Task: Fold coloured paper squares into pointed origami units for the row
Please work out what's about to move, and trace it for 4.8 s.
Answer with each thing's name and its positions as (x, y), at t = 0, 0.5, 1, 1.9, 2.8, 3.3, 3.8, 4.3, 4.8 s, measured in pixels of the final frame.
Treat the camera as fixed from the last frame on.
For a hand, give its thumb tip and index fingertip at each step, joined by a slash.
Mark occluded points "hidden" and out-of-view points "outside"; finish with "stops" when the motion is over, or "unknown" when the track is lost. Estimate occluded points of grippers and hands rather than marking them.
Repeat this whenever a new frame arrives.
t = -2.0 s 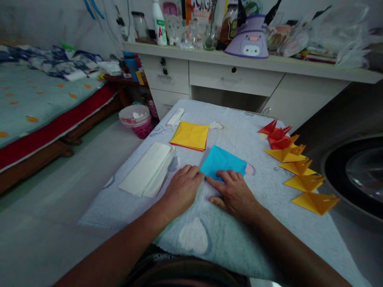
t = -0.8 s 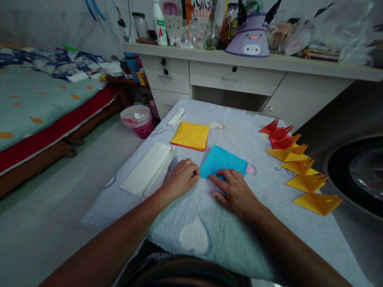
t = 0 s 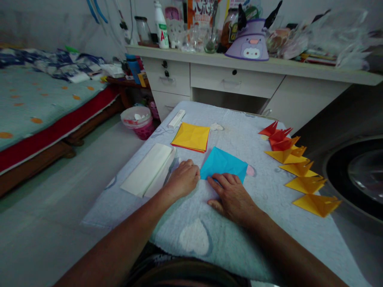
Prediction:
left hand: (197, 175)/(198, 179) (197, 174)/(197, 179) (193, 174)/(198, 175) (194, 174)/(195, 175) (197, 176)/(195, 173) (202, 179)/(205, 179) (203, 197)/(208, 185) (197, 198)/(199, 186) (204, 195)/(210, 185)

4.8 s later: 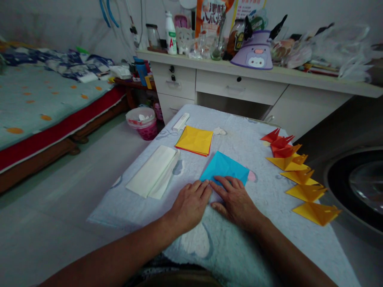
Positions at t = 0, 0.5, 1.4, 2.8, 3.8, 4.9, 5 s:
left hand: (206, 198)/(212, 189) (213, 199)/(216, 185) (213, 198)/(214, 185) (233, 194)/(239, 180) (210, 188)/(214, 188) (207, 189)/(210, 191) (207, 190)/(210, 191)
right hand: (211, 206)/(210, 183) (220, 211)/(216, 185) (245, 213)/(239, 187) (248, 177)/(245, 166) (237, 196)/(236, 173) (238, 193)/(234, 193) (237, 192)/(234, 191)

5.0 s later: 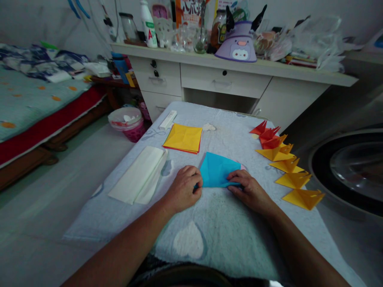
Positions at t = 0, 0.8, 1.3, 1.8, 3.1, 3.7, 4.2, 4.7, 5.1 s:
left hand: (198, 188)/(202, 189) (201, 185)/(198, 188) (200, 185)/(198, 188) (207, 189)/(214, 185) (221, 210)/(225, 195) (206, 217)/(211, 199) (200, 211)/(201, 194) (208, 208)/(206, 189) (200, 207)/(200, 190)
right hand: (229, 187)/(226, 186) (229, 179)/(233, 183) (231, 179)/(234, 183) (230, 179)/(234, 182) (226, 186)/(216, 183) (224, 188)/(215, 183) (223, 189)/(215, 183) (213, 208)/(207, 187) (232, 201)/(223, 190)

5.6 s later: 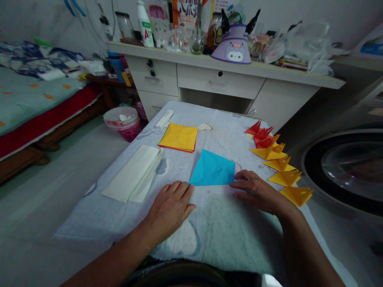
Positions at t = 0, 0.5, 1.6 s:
left hand: (193, 204)/(194, 189) (190, 204)/(195, 190) (218, 184)/(222, 185)
right hand: (235, 194)/(228, 189) (237, 185)/(234, 188) (229, 186)/(227, 182)

